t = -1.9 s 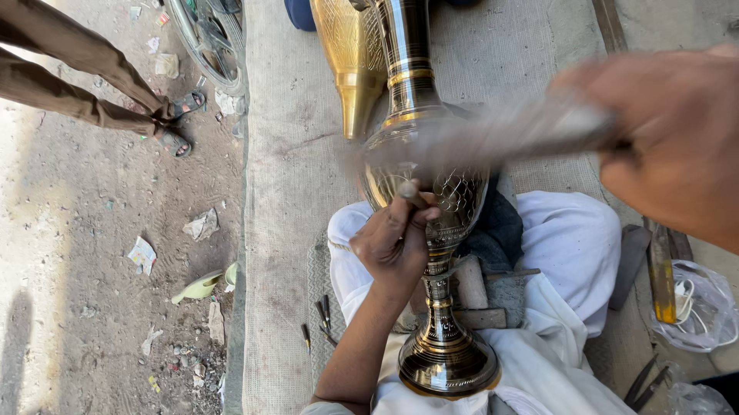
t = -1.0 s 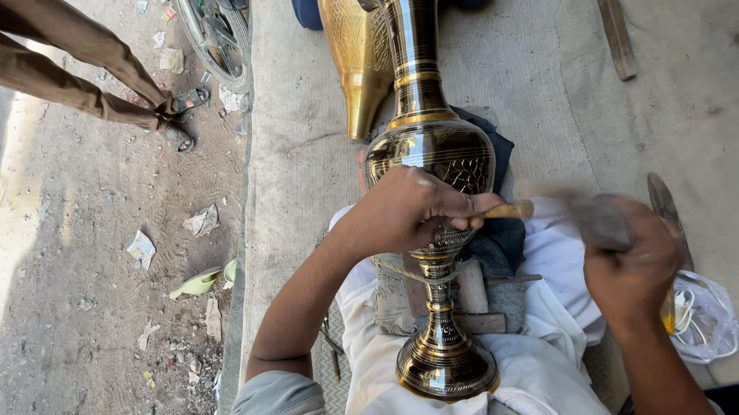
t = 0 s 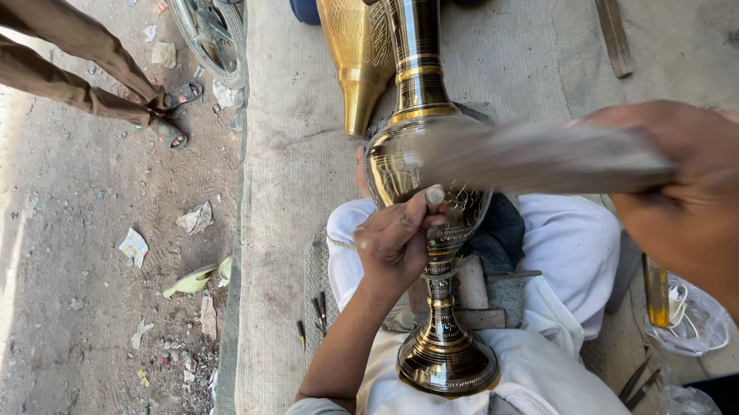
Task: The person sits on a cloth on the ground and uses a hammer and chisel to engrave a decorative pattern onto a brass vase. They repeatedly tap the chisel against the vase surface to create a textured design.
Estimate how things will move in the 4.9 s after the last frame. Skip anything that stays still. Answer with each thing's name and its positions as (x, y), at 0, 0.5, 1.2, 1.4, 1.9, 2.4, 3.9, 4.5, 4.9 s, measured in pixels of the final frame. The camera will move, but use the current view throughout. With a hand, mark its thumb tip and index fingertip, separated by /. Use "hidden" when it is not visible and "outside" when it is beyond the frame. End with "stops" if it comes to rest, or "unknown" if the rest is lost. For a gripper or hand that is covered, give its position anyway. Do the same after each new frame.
wooden mallet stick: (566, 159) (563, 183) (523, 170) (496, 175) (500, 184) (492, 154) (683, 172) (497, 168) (485, 96)
small engraving chisel: (435, 202) (474, 210) (416, 213) hidden hidden hidden (472, 201) (430, 199) (400, 197)
left hand: (430, 212)/(436, 189) (436, 221)/(474, 196) (423, 214)/(416, 199) (417, 217)/(409, 214) (415, 218)/(402, 208) (425, 215)/(418, 219) (426, 214)/(472, 189) (419, 209)/(411, 195) (421, 202)/(397, 176)
right hand: (596, 172)/(571, 138) (611, 218)/(600, 178) (623, 171)/(569, 133) (577, 149)/(531, 117) (614, 160)/(553, 112) (572, 121)/(496, 97) (605, 183)/(616, 157) (607, 165)/(548, 125) (570, 112)/(513, 67)

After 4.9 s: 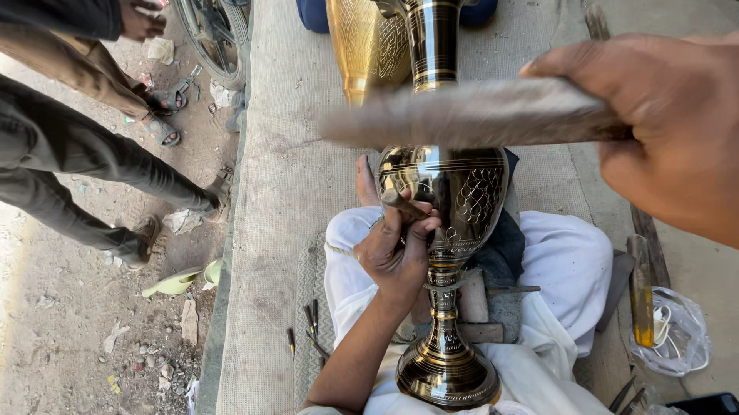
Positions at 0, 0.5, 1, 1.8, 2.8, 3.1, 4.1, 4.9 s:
wooden mallet stick: (502, 113) (530, 123) (523, 80) (707, 140) (610, 219) (575, 169) (531, 162) (542, 90)
small engraving chisel: (406, 207) (424, 206) (408, 199) (478, 196) (494, 203) (460, 191) (361, 176) (430, 124)
left hand: (427, 213)/(405, 186) (432, 212)/(431, 197) (430, 203)/(408, 179) (436, 220)/(471, 188) (444, 215)/(486, 203) (432, 210)/(457, 182) (386, 190)/(368, 159) (444, 149)/(426, 104)
right hand: (584, 134)/(532, 87) (607, 156)/(571, 122) (562, 114)/(538, 69) (625, 193)/(619, 158) (594, 220)/(604, 212) (626, 190)/(618, 153) (594, 187)/(574, 148) (566, 131)/(556, 90)

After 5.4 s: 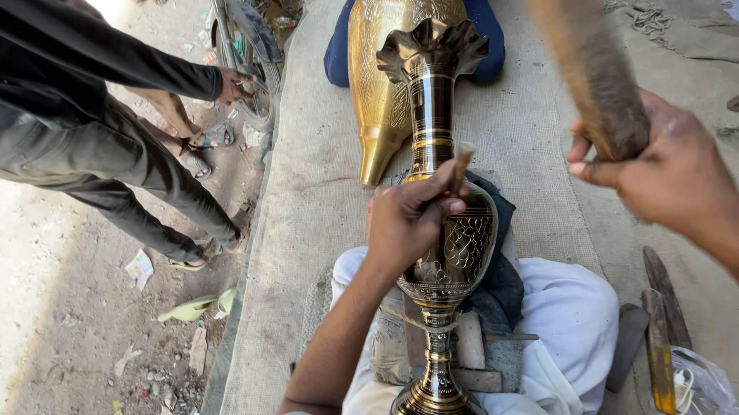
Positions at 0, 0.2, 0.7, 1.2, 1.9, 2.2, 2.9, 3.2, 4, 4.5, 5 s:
wooden mallet stick: (595, 81) (671, 135) (602, 224) (622, 209) (564, 52) (560, 94) (631, 71) (567, 123) (534, 101) (545, 134) (633, 115)
small engraving chisel: (458, 175) (482, 193) (495, 201) (461, 164) (443, 172) (435, 184) (459, 166) (450, 170) (445, 171) (456, 170) (472, 192)
left hand: (459, 201)/(463, 160) (468, 216)/(495, 175) (472, 223)/(508, 193) (465, 200)/(477, 153) (448, 195)/(439, 159) (443, 205)/(430, 173) (456, 194)/(461, 151) (449, 194)/(449, 156) (449, 202)/(440, 166) (454, 196)/(457, 161) (456, 209)/(476, 187)
right hand: (576, 172)/(573, 140) (587, 206)/(603, 183) (595, 250)/(611, 235) (587, 258)/(603, 241) (586, 127)/(565, 92) (610, 129)/(578, 104) (598, 157)/(600, 114) (617, 134)/(582, 101) (619, 124)/(586, 105) (601, 163)/(577, 122) (599, 180)/(602, 146)

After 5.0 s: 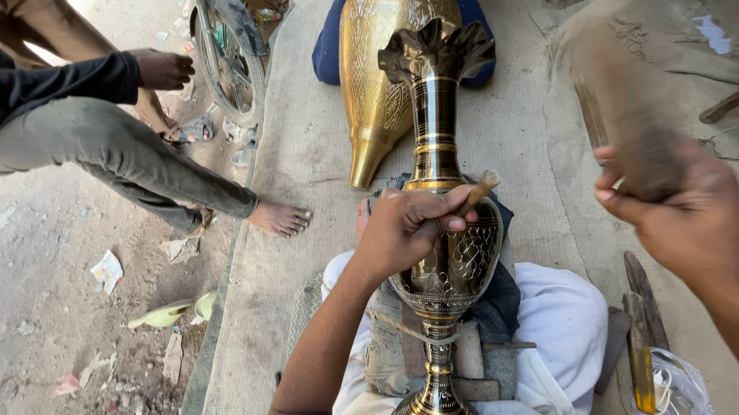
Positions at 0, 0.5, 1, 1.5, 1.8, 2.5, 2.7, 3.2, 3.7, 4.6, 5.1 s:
wooden mallet stick: (633, 127) (556, 213) (564, 117) (544, 150) (551, 120) (673, 159) (696, 213) (676, 355) hidden hidden hidden
small engraving chisel: (472, 199) (460, 188) (444, 195) (424, 200) (433, 194) (486, 211) (495, 221) (503, 265) (314, 213) (346, 212) (354, 190)
left hand: (456, 217)/(477, 195) (452, 216)/(463, 177) (437, 218)/(446, 189) (434, 221)/(427, 192) (440, 216)/(432, 187) (446, 230)/(485, 202) (452, 235)/(495, 212) (468, 263)/(509, 258) (330, 232)/(321, 201) (358, 236)/(350, 203) (369, 218)/(359, 182)
right hand: (597, 190)/(602, 156) (600, 245)/(582, 211) (582, 170)/(569, 141) (619, 162)/(594, 136) (595, 161)/(578, 120) (606, 221)/(621, 183) (602, 253)/(619, 235) (600, 304)/(627, 312) (484, 365)/(491, 337) (482, 397)/(486, 358) (485, 394)/(484, 349)

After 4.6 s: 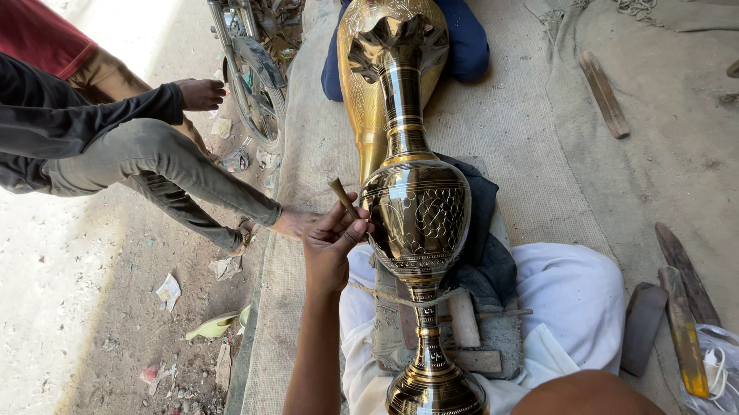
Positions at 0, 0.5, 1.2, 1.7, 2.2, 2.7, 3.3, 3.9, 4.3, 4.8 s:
wooden mallet stick: hidden hidden (509, 229) (578, 132) (515, 120) (515, 189) (603, 187) (606, 234) (556, 159) (498, 113)
small engraving chisel: (348, 204) (351, 182) (444, 153) (450, 165) (403, 160) (438, 163) (464, 194) (462, 197) (436, 174) (383, 182)
left hand: (360, 225)/(352, 196) (366, 206)/(356, 175) (438, 181)/(450, 136) (436, 189)/(453, 164) (411, 186)/(404, 149) (428, 191)/(441, 152) (442, 208)/(470, 183) (442, 212)/(466, 191) (425, 189)/(442, 163) (403, 198)/(386, 164)
right hand: (503, 383)/(506, 344) (504, 379)/(503, 334) (509, 261)/(530, 230) (547, 191)/(559, 159) (566, 144)/(538, 117) (553, 214)/(533, 176) (550, 223)/(571, 203) (560, 252)/(579, 238) (571, 201)/(564, 166) (576, 148)/(539, 118)

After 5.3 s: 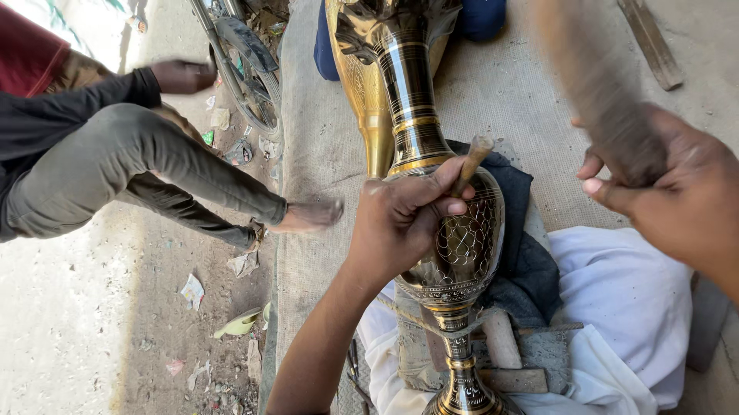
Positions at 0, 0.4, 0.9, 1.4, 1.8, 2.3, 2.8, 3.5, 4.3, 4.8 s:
wooden mallet stick: (603, 98) (700, 216) (629, 257) (707, 95) (582, 73) (555, 115) (578, 145) (733, 279) (641, 120) (627, 46)
small engraving chisel: (466, 171) (512, 204) (508, 231) (469, 183) (435, 177) (409, 194) (486, 178) (515, 227) (468, 183) (404, 195)
left hand: (457, 197)/(470, 162) (469, 222)/(509, 201) (473, 238)/(515, 222) (450, 208)/(469, 170) (440, 204)/(433, 171) (430, 208)/(406, 177) (457, 203)/(481, 169) (481, 234)/(522, 221) (451, 207)/(466, 176) (426, 210)/(406, 182)
right hand: (600, 183)/(592, 136) (618, 230)/(634, 206) (622, 265)/(636, 269) (632, 178)/(649, 158) (628, 119)/(603, 87) (706, 120)/(634, 82) (620, 192)/(616, 145) (643, 251)/(677, 244) (665, 175)/(656, 137) (602, 109)/(563, 77)

